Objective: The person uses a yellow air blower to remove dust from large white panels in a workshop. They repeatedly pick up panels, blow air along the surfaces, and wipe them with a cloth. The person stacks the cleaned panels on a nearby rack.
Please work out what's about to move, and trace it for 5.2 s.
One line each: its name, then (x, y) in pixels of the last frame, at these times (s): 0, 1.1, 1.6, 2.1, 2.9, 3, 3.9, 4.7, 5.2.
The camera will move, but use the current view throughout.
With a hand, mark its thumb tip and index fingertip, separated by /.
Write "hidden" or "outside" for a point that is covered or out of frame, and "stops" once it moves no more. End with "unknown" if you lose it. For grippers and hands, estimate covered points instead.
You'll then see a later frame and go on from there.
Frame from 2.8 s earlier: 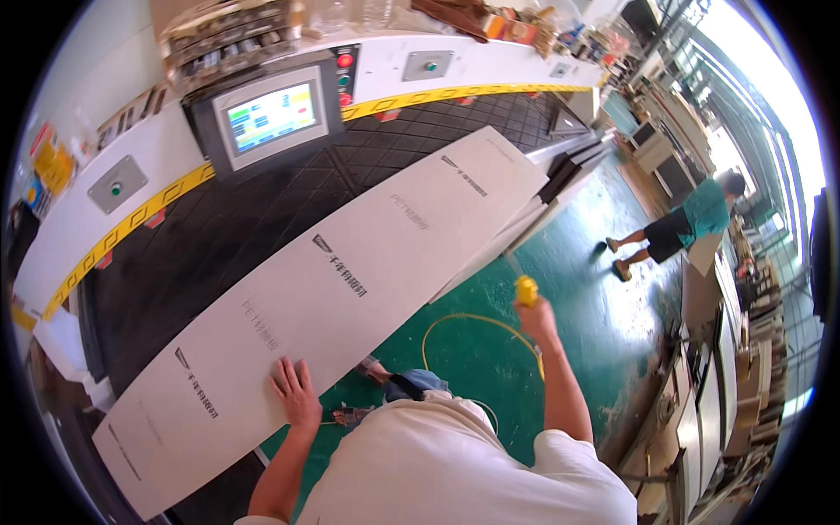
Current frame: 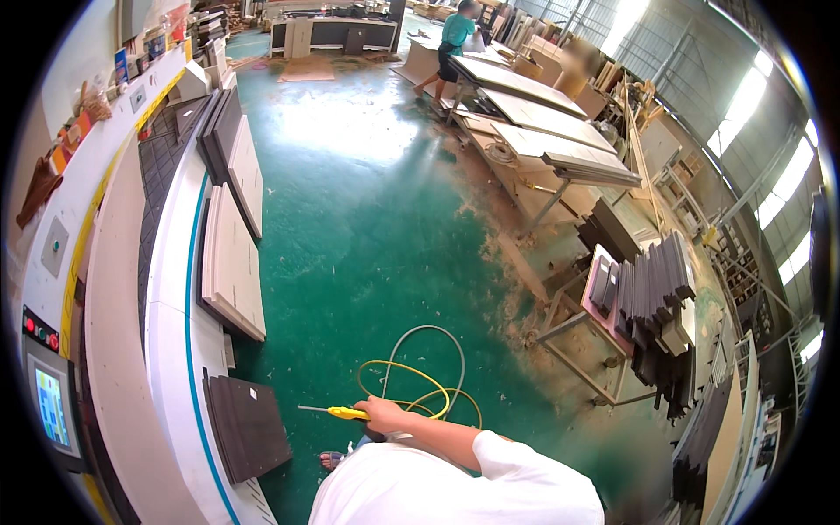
yellow air blow gun with hose: (344, 412) (415, 399) (378, 399) (352, 317) (339, 346) (333, 355) (350, 349) (366, 365) (360, 386)
right hand: (366, 426)/(356, 410) (436, 411)/(428, 401) (396, 408)/(388, 396) (344, 366)/(336, 344) (336, 382)/(346, 374) (335, 385)/(333, 374) (346, 386)/(353, 384) (361, 385)/(357, 382) (365, 402)/(360, 396)

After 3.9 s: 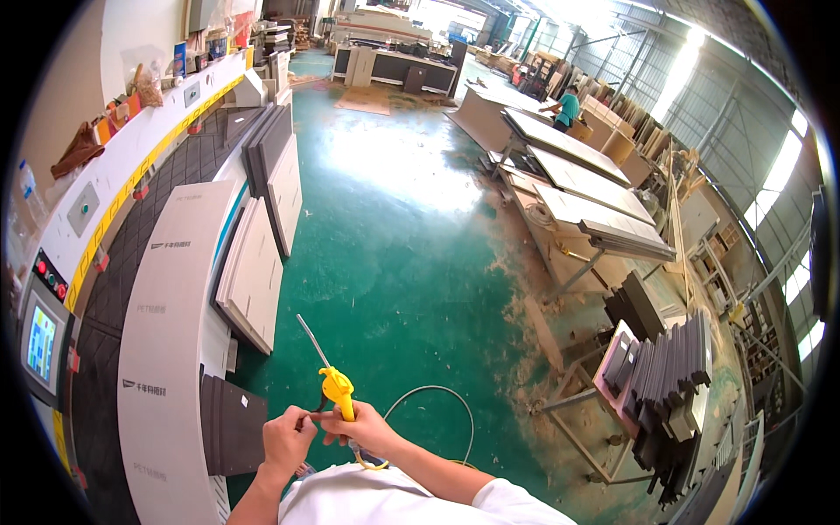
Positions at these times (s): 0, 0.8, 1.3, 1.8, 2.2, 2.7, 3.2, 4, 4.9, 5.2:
yellow air blow gun with hose: (337, 388) (350, 407) (340, 424) (326, 442) (253, 427) (236, 442) (212, 443) (180, 428) (187, 439) (184, 441)
long white printed panel: (160, 400) (160, 400) (160, 400) (160, 400) (160, 400) (179, 464) (179, 479) (178, 483) (176, 476) (178, 474)
left hand: (307, 419)/(305, 419) (251, 399)/(258, 393) (242, 415)/(242, 410) (252, 476)/(249, 474) outside outside outside (225, 517)/(230, 513) (215, 510)/(217, 507) (216, 509)/(225, 508)
right hand: (325, 422)/(333, 421) (340, 425)/(338, 420) (341, 441)/(339, 433) (336, 455)/(334, 446) (266, 435)/(267, 425) (248, 447)/(253, 447) (224, 446)/(229, 445) (189, 424)/(193, 423) (180, 428)/(196, 438) (177, 430)/(194, 438)

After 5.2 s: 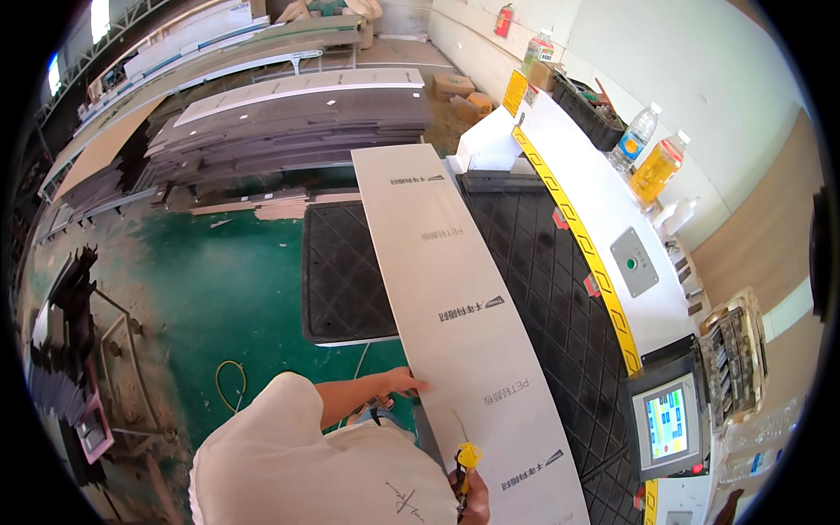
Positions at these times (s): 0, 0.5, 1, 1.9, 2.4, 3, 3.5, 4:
yellow air blow gun with hose: (467, 457) (459, 426) (404, 282) (378, 292) (369, 434) (329, 514) (325, 524) (282, 469)
long white printed panel: (488, 381) (474, 367) stops
left hand: (429, 386)/(426, 383) (344, 316)/(343, 323) (342, 191)/(338, 194) (367, 183)/(366, 176) (415, 304)/(427, 296) (451, 416)/(486, 418) (466, 440)/(493, 458) (454, 448)/(484, 466)
right hand: (474, 469)/(458, 462) (466, 436)/(447, 429) (406, 291)/(397, 298) (372, 295)/(362, 299) (355, 439)/(352, 431) (321, 503)/(333, 500) (319, 511)/(327, 509) (276, 455)/(279, 455)

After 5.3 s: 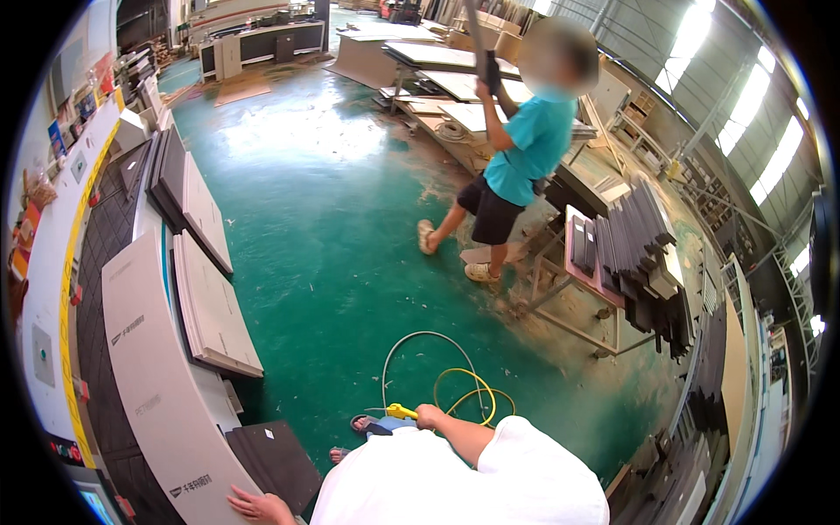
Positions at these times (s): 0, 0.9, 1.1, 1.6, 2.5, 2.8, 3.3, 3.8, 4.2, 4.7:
yellow air blow gun with hose: (399, 411) (396, 402) (397, 397) (387, 404) (417, 375) (445, 326) (465, 251) (432, 167) (409, 132) (423, 145)
left hand: (257, 497)/(230, 489) (273, 495)/(235, 486) (270, 494)/(236, 485) (262, 502)/(232, 490) (251, 476)/(230, 466) (302, 390)/(297, 390) (327, 267)/(326, 271) (366, 156)/(363, 160) (353, 165)/(351, 170) (359, 124)/(358, 128)
right hand: (418, 425)/(415, 419) (418, 412)/(418, 408) (418, 408)/(416, 406) (411, 416)/(413, 417) (420, 387)/(422, 386) (440, 337)/(442, 344) (459, 256)/(455, 257) (437, 169)/(427, 170) (411, 133)/(412, 135) (421, 144)/(427, 147)

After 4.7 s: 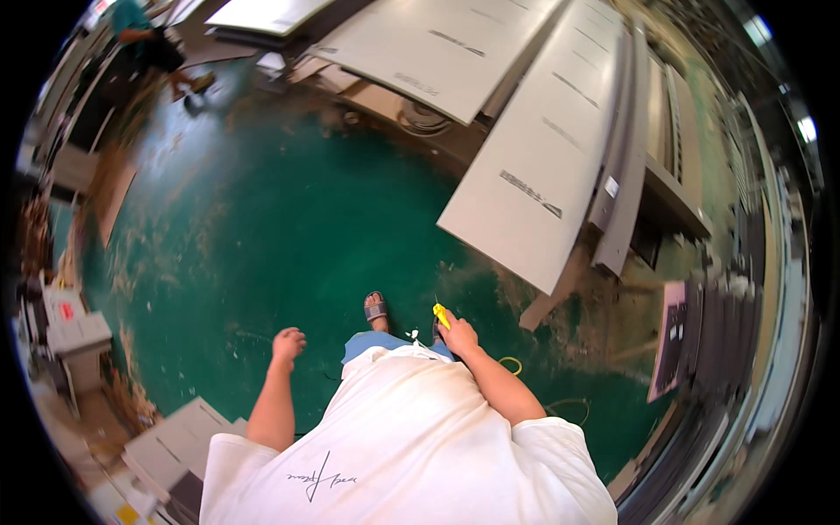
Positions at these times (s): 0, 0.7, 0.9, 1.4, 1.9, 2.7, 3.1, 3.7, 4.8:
yellow air blow gun with hose: (441, 315) (561, 355) (608, 325) (626, 230) (622, 229) (614, 271) (585, 279) (552, 334) (577, 346)
long narrow dark brown board: (635, 151) (635, 151) (635, 151) (642, 140) (646, 141) (650, 153) (636, 163) (617, 206) (629, 210)
left hand: (300, 335)/(301, 329) (441, 204)/(446, 196) (474, 239)/(471, 236) (471, 244)/(470, 242) (470, 240)/(467, 239) (528, 247)/(518, 246) (585, 262)/(562, 265) (544, 327)/(511, 311) (568, 309)/(550, 299)
right hand: (439, 327)/(447, 310) (544, 353)/(545, 350) (600, 316)/(597, 315) (618, 224)/(609, 218) (615, 227)/(605, 228) (606, 266)/(596, 267) (579, 275)/(571, 273) (539, 334)/(530, 333) (562, 342)/(562, 342)

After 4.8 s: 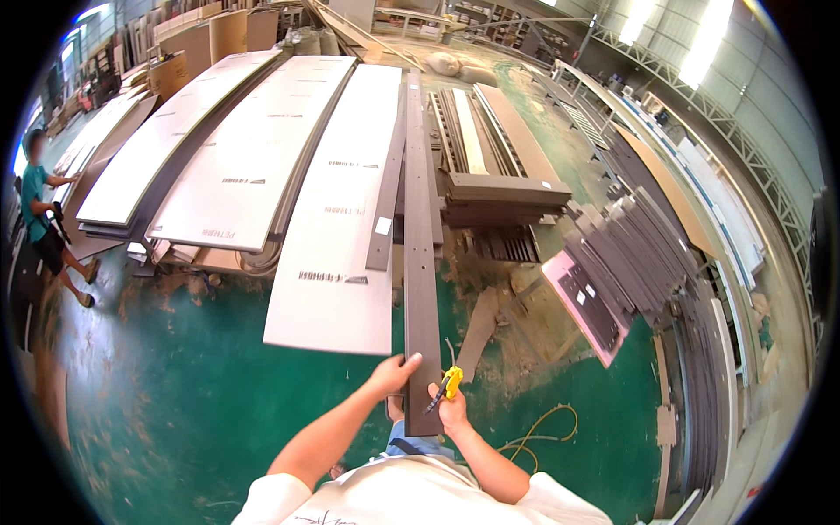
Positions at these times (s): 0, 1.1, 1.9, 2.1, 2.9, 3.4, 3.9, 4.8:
yellow air blow gun with hose: (451, 381) (486, 487) outside outside hidden hidden hidden hidden
long narrow dark brown board: (419, 236) (426, 189) hidden hidden hidden hidden hidden hidden
left hand: (416, 354)/(403, 355) (395, 307)/(392, 308) (580, 461)/(579, 455) (601, 496)/(598, 492) outside outside outside outside
right hand: (431, 386)/(435, 385) (476, 483)/(477, 492) outside outside unknown

